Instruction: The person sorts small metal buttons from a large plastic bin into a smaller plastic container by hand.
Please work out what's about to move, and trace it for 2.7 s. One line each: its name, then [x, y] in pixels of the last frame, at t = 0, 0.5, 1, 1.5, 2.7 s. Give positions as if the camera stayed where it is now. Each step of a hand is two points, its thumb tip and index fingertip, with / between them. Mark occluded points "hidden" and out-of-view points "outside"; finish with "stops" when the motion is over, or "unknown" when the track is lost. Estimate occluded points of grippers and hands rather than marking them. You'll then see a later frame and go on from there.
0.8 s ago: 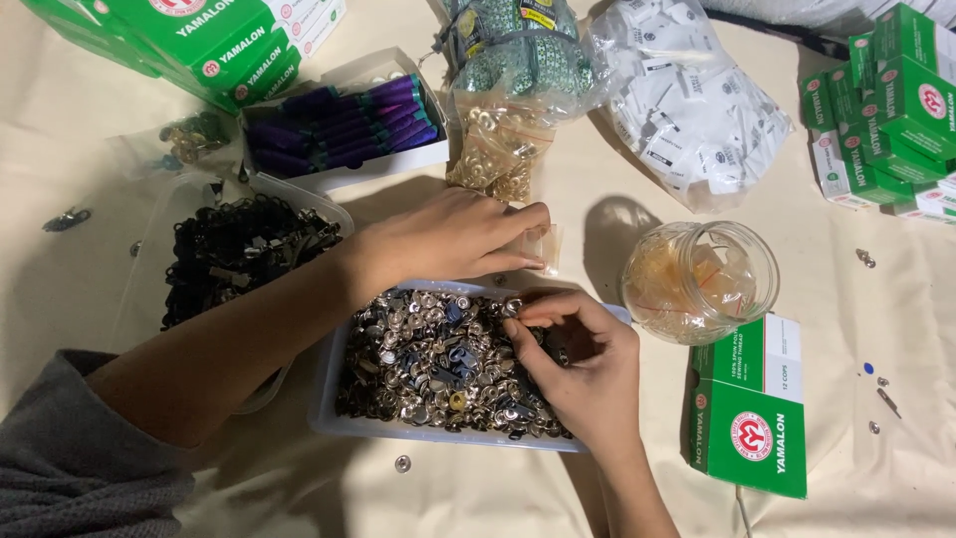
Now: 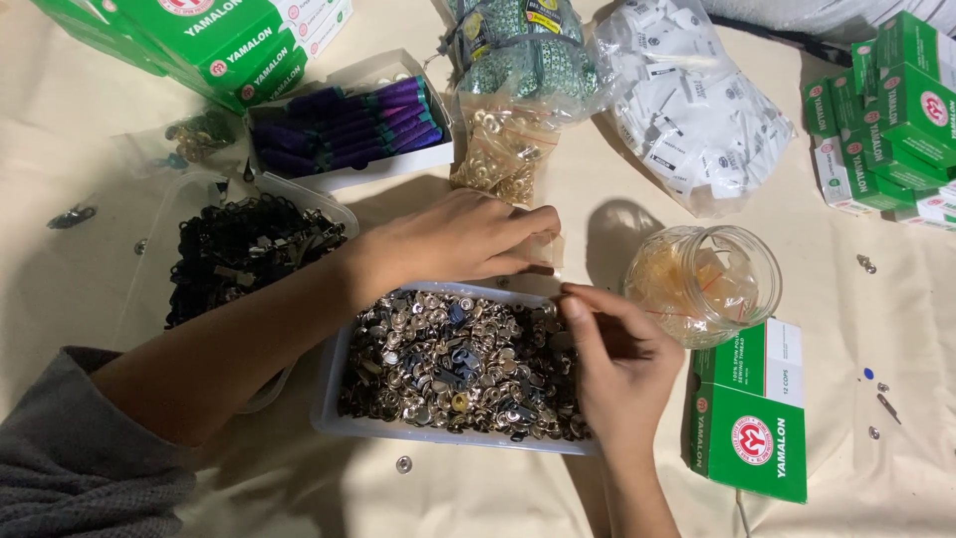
left hand: [526, 266]/[542, 233] [554, 306]/[564, 252] [542, 287]/[544, 252] [546, 260]/[537, 228] [547, 255]/[552, 235]
right hand: [569, 302]/[573, 290] [575, 291]/[572, 262] [582, 294]/[577, 258] [545, 352]/[539, 330] [544, 342]/[538, 333]

